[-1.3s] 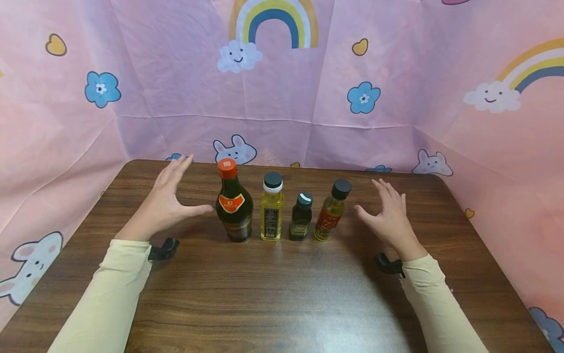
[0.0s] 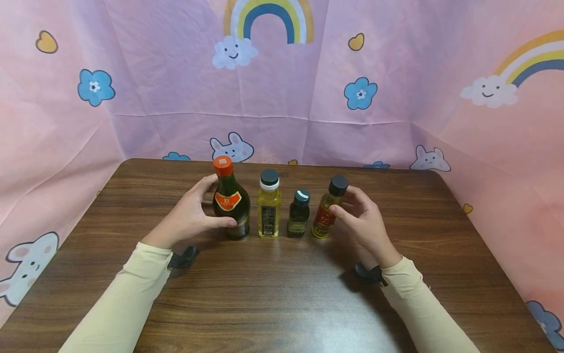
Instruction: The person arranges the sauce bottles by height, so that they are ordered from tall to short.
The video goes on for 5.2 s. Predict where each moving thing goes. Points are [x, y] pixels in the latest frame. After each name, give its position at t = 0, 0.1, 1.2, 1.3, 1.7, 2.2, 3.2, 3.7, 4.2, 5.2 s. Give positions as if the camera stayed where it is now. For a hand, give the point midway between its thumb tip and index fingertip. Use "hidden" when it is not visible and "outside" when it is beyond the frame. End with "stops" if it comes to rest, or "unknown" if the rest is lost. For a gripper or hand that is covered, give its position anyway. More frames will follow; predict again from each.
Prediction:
large dark bottle with red cap: [231, 201] [231, 201] [229, 192] [228, 188] [226, 172] [230, 163] stops
left hand: [223, 198] [224, 200] [222, 190] [221, 185] [220, 169] [221, 159] [220, 161] [206, 156] [223, 180] [258, 201]

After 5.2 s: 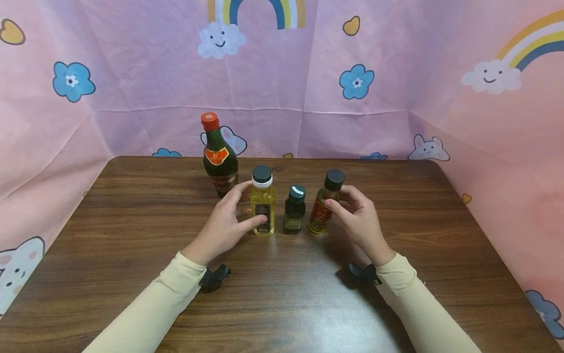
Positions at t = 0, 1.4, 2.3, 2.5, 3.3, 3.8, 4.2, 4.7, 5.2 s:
yellow oil bottle with black label: [263, 202] [262, 202] [263, 202] [263, 202] [261, 182] [267, 170] [265, 168] stops
left hand: [252, 199] [251, 200] [251, 198] [251, 198] [250, 176] [255, 163] [253, 161] stops

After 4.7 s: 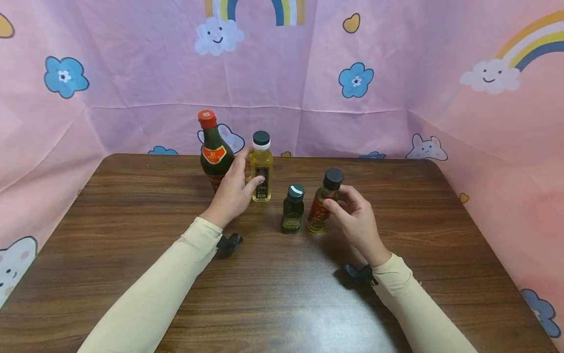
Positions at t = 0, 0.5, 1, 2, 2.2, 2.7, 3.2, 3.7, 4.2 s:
oil bottle with red label: [323, 202] [323, 202] [323, 201] [329, 181] [325, 177] [299, 171] [288, 173] stops
right hand: [317, 195] [317, 195] [317, 195] [323, 170] [319, 165] [292, 161] [280, 162] [293, 158] [301, 184]

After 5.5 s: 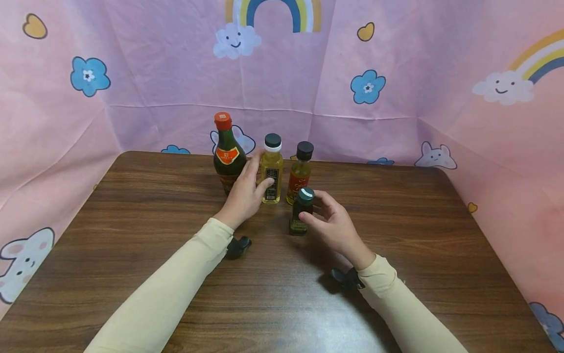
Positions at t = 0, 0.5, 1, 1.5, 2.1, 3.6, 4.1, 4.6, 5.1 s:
small dark green bottle: [301, 212] [302, 211] [302, 211] [302, 211] [307, 207] [337, 180] [330, 180] [328, 184] [326, 185]
right hand: [292, 204] [292, 204] [292, 204] [291, 204] [297, 199] [329, 171] [320, 172] [319, 175] [317, 176]

